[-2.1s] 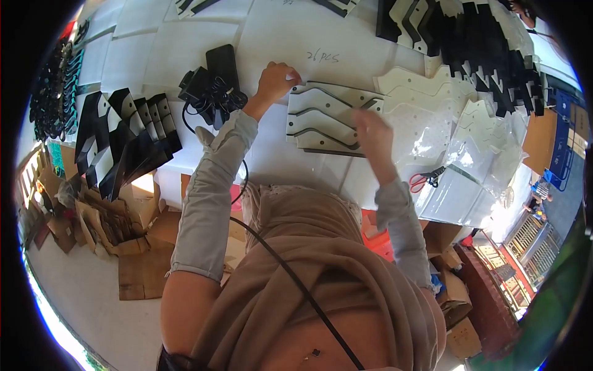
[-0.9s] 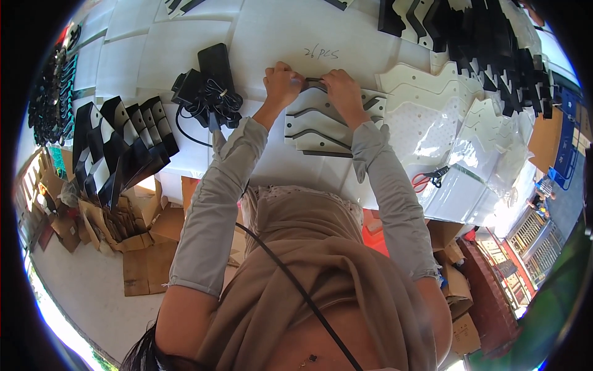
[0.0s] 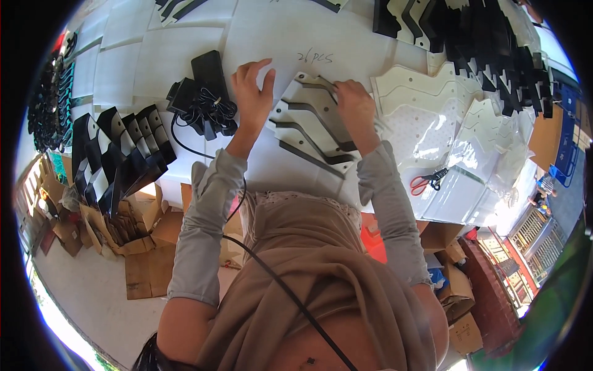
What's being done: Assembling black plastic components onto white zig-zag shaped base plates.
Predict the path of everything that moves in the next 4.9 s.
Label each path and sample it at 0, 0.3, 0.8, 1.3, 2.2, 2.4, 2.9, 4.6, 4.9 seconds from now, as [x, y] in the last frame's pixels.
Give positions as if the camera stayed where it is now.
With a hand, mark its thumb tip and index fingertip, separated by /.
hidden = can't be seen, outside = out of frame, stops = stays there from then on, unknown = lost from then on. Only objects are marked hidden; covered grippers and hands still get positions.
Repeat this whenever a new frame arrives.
white zig-zag plate with black strips: [321, 125] [318, 115] [299, 99] stops
left hand: [280, 74]/[276, 66] [329, 79]/[322, 76] [340, 107]/[336, 96] [340, 107]/[335, 98] [342, 104]/[341, 102] [343, 105]/[343, 103] [340, 105]/[338, 101] [340, 119]/[343, 110] [345, 127]/[344, 113]
right hand: [333, 91]/[334, 91] [353, 105]/[355, 104] [353, 80]/[355, 81] [353, 92]/[354, 91] stops

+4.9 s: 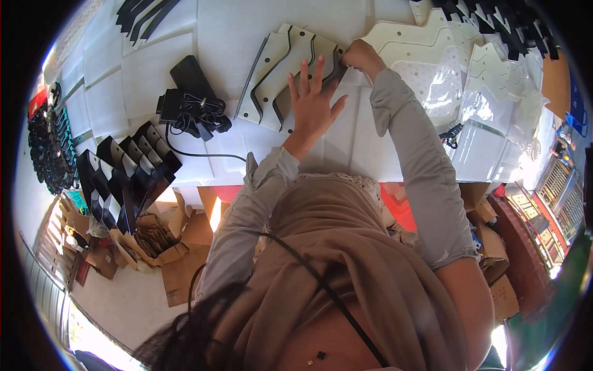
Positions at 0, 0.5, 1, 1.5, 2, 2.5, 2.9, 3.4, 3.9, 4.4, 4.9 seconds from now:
white zig-zag plate with black strips: [289, 79] [290, 78] [291, 76] [290, 76] [289, 76] [289, 76] [288, 76] [290, 72] [285, 70] [90, 51] [110, 80]
left hand: [341, 97]/[337, 84] [337, 88]/[334, 87] [338, 88]/[335, 85] [338, 89]/[333, 89] [336, 89]/[334, 88] [338, 89]/[332, 90] [335, 90]/[330, 92] [332, 98]/[329, 88] [329, 98]/[319, 85] [126, 19]/[108, 17] [125, 58]/[116, 55]
right hand: [343, 61]/[349, 62] [346, 61]/[349, 63] [346, 57]/[346, 54] [344, 62]/[348, 63] [345, 58]/[348, 56] [346, 70]/[352, 63] [343, 66]/[345, 57] [344, 67]/[351, 64] [341, 62]/[350, 61] outside unknown

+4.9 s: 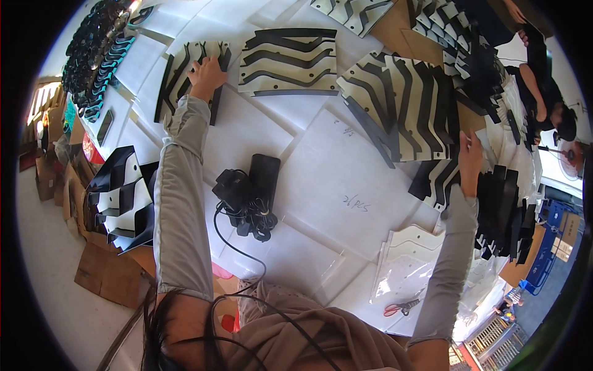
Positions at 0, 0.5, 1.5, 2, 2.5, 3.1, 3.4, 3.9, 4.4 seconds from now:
white zig-zag plate with black strips: [422, 109] [427, 123] [416, 215] [356, 214] [350, 208] [343, 204] stops
left hand: [218, 75]/[214, 62] [313, 77]/[298, 66] [358, 191]/[347, 188] [344, 179]/[344, 174] [356, 244]/[363, 235] [352, 239]/[350, 235] stops
right hand: [465, 133]/[472, 128] [451, 151]/[453, 162] [433, 250]/[429, 251] [349, 249]/[349, 255] [393, 218]/[391, 216] [378, 220]/[381, 219] stops

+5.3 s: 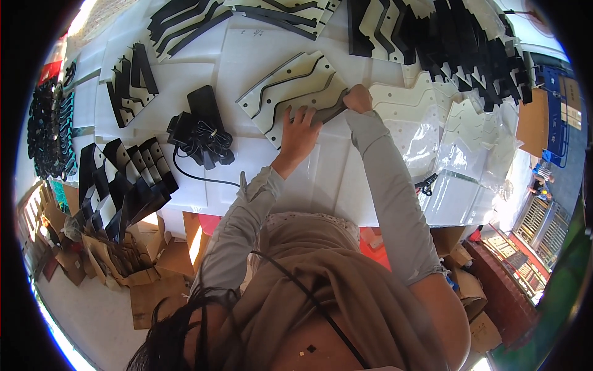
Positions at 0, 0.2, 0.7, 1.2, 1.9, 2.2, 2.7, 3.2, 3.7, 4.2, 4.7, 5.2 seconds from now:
white zig-zag plate with black strips: [293, 97] [293, 99] [293, 99] [291, 99] [299, 100] [292, 94] [278, 69] [264, 66] [265, 60] [233, 53] hidden hidden
white zig-zag plate with black strips: [285, 14] [285, 14] [285, 14] [285, 14] [285, 14] [285, 14] outside outside outside [287, 65] [271, 67] [274, 69]
left hand: [318, 129]/[316, 127] [316, 131]/[317, 128] [316, 129]/[316, 127] [315, 131]/[314, 129] [318, 135]/[319, 129] [313, 126]/[314, 122] [265, 113]/[266, 110] [245, 107]/[249, 103] [245, 95]/[252, 93] [205, 78]/[204, 68] [262, 4]/outside [251, 6]/[257, 2]
right hand: [345, 98]/[349, 96] [347, 96]/[351, 95] [348, 108]/[351, 110] [340, 106]/[345, 108] [345, 111]/[354, 102] [351, 94]/[355, 96] [300, 7]/outside [349, 25]/[345, 18] [378, 47]/[378, 43] [315, 90]/[315, 89] [296, 90]/[294, 87] [318, 86]/[320, 72]

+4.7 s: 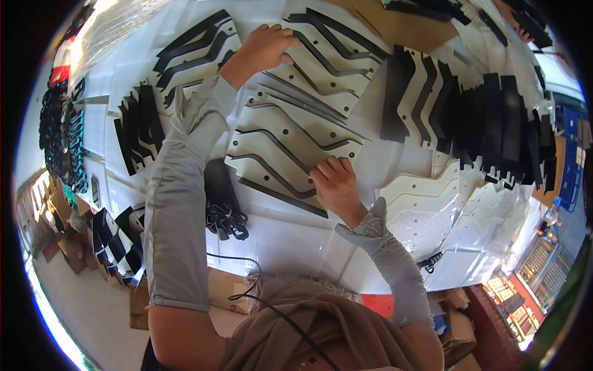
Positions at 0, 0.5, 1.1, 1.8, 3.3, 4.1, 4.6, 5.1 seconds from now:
white zig-zag plate with black strips: [329, 63] [339, 59] [324, 37] [317, 38] stops
white zig-zag plate with black strips: outside outside outside outside outside outside [432, 28] [444, 41]
left hand: [287, 55]/[294, 45] [274, 56]/[282, 53] [273, 51]/[277, 48] [198, 73]/[190, 58] [214, 59]/[207, 49] [240, 74]/[243, 65] outside [346, 10]/outside
right hand: [317, 179]/[316, 178] [342, 189]/[346, 177] [368, 178]/[366, 172] [375, 179]/[372, 174] [427, 95]/[429, 84] [438, 25]/[441, 23] [444, 101]/[445, 93] [448, 125]/[450, 119]

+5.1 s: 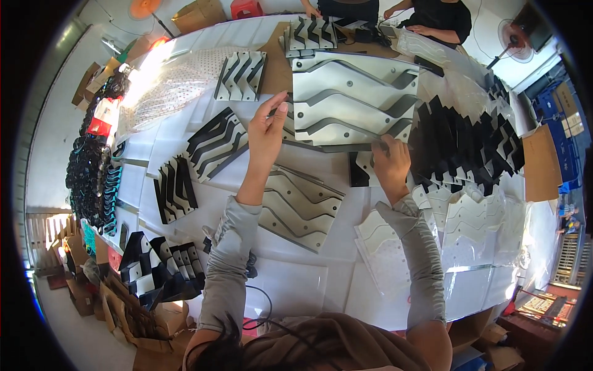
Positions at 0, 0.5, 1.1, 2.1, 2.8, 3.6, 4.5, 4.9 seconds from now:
white zig-zag plate with black strips: [354, 100] [356, 111] [361, 151] [390, 209] [370, 236] [380, 198] [370, 64] [358, 64]
white zig-zag plate with black strips: hidden hidden [355, 71] [355, 71] [355, 71] [357, 71] [285, 79] [311, 106]
left hand: [287, 105]/[284, 95] [300, 76]/[299, 67] [301, 104]/[298, 102] [342, 159]/[344, 153] [338, 192]/[346, 186] [346, 95]/[342, 87] [234, 123]/[237, 120] [258, 157]/[264, 147]
right hand: [379, 152]/[376, 146] [382, 168]/[378, 160] [384, 209]/[381, 203] [400, 255]/[398, 251] [392, 275]/[388, 271] [400, 233]/[398, 227] [371, 83]/[373, 79] [380, 78]/[372, 76]

